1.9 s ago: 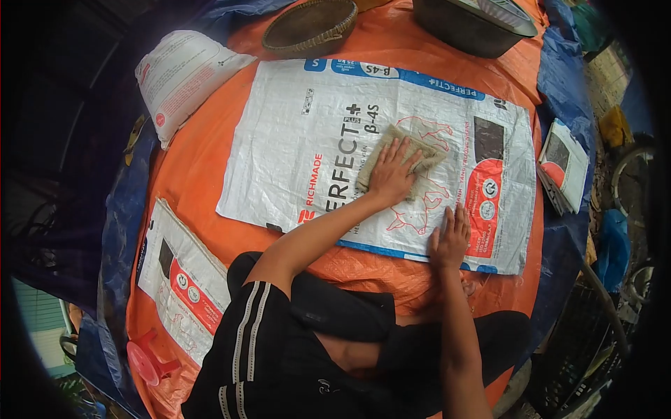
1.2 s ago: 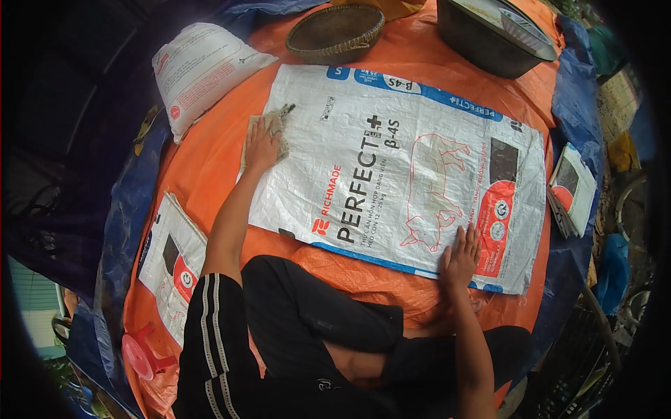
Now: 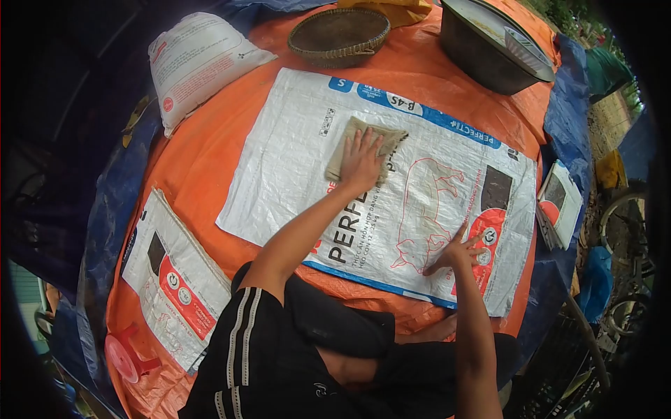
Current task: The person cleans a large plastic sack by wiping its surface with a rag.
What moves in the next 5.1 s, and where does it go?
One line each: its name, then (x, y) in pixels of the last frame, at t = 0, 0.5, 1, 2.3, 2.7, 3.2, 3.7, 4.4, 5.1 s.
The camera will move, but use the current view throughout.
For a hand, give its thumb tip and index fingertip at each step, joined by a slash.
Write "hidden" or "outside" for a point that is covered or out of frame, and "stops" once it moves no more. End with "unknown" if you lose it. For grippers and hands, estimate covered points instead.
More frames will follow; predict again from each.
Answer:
beige rag: (365, 150) (263, 128) (392, 178) (297, 125) (426, 177) (370, 120) (276, 107) (426, 150) (392, 145)
left hand: (383, 157)/(380, 135) (278, 126)/(273, 109) (413, 194)/(416, 170) (316, 129)/(312, 112) (438, 201)/(448, 180) (386, 128)/(385, 108) (290, 106)/(287, 91) (441, 171)/(448, 151) unknown

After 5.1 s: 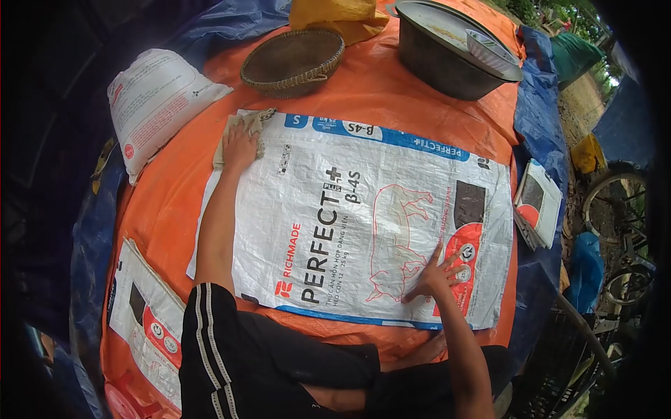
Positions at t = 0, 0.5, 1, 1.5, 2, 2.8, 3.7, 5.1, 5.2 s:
beige rag: (354, 176) (326, 177) (380, 143) (254, 126) (286, 183) (364, 251) (343, 299) (350, 294) (342, 291)
large white plastic sack with pig print: (356, 221) (356, 221) (356, 221) (356, 221) (356, 221) (355, 210) stops

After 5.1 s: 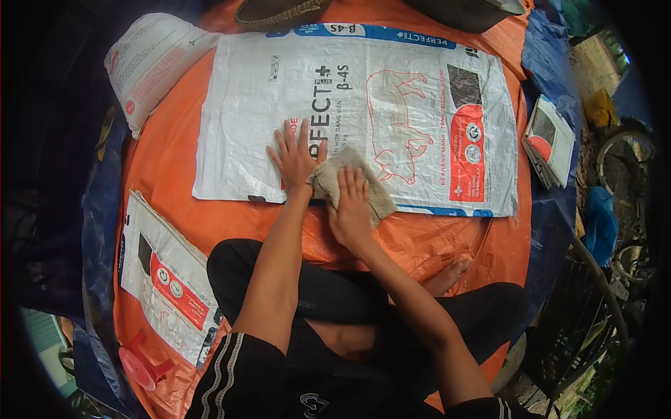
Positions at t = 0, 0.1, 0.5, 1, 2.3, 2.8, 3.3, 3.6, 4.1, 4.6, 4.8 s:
beige rag: (353, 186) (344, 183) (435, 173) (505, 182) (502, 171) (408, 180) (389, 148) (467, 155) (499, 161) (355, 148) (361, 130)
right hand: (333, 199)/(349, 166) (320, 195)/(334, 161) (420, 171)/(441, 147) (493, 176)/(510, 162) (494, 165)/(510, 150) (388, 184)/(403, 153) (371, 148)/(386, 117) (457, 148)/(473, 129) (487, 157)/(502, 144) (330, 161)/(339, 127) (342, 130)/(354, 100)

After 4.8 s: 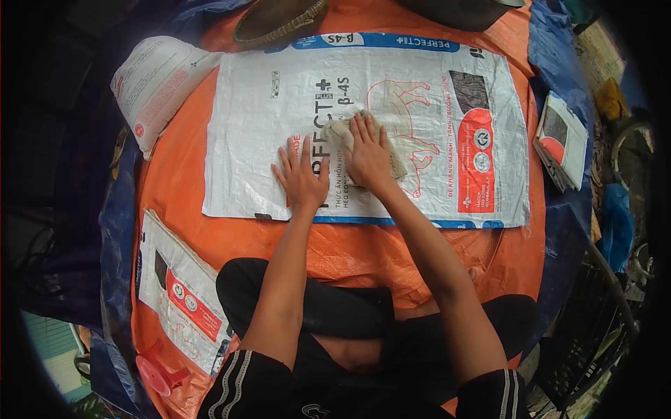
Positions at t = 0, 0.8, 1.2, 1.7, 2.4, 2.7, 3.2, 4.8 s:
beige rag: (365, 148) (508, 143) (506, 180) (352, 159) (498, 157) (507, 154) (356, 153) (355, 145)
large white plastic sack with pig print: (359, 126) (359, 126) (352, 146) stops
right hand: (345, 150)/(356, 118) (501, 137)/(515, 123) (484, 175)/(501, 156) (327, 169)/(340, 136) (481, 148)/(507, 133) (497, 152)/(517, 137) (334, 163)/(342, 132) (334, 160)/(336, 129)

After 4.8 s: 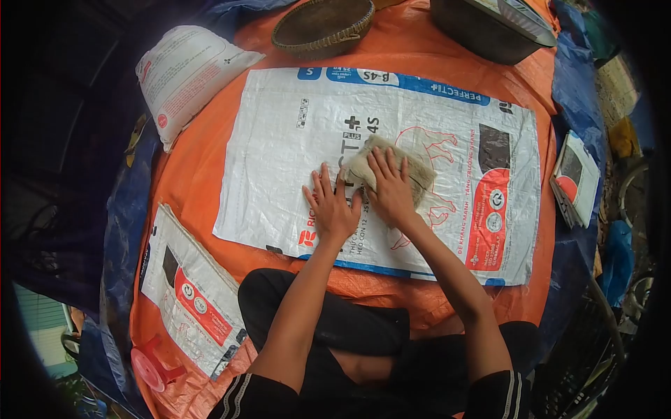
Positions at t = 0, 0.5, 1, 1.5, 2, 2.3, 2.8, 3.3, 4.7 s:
beige rag: (389, 172) (463, 138) (533, 157) (426, 171) (416, 117) (490, 134) (535, 145) (434, 158) (523, 139)
right hand: (368, 183)/(373, 154) (441, 130)/(457, 112) (524, 154)/(537, 141) (404, 182)/(411, 152) (394, 118)/(405, 95) (475, 126)/(488, 111) (526, 143)/(539, 132) (413, 168)/(419, 140) (506, 141)/(517, 128)

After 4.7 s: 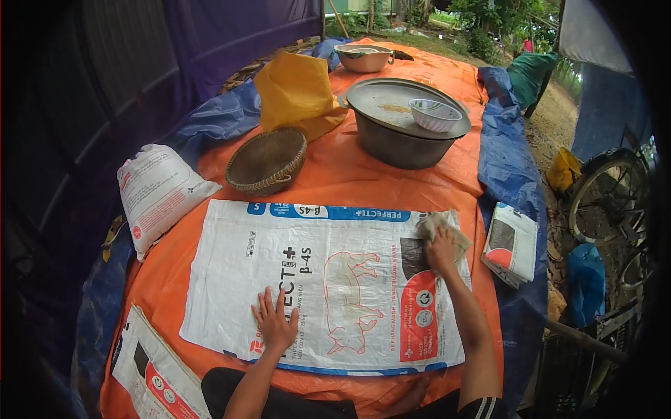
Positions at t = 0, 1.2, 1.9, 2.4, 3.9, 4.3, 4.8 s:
beige rag: (441, 236) (352, 316) (352, 316) (338, 307) (198, 304) (332, 336) (293, 311)
large white plastic sack with pig print: (321, 286) (325, 270) (319, 269) stops
left hand: (295, 312)/(281, 291) (297, 297)/(281, 276) (325, 289)/(307, 270) (361, 303)/(346, 285) (215, 305)/(198, 286) (353, 340)/(340, 314) (305, 315)/(292, 288)
right hand: (426, 242)/(437, 227) (378, 350)/(381, 318) (392, 327)/(411, 308) (395, 327)/(411, 307) unknown

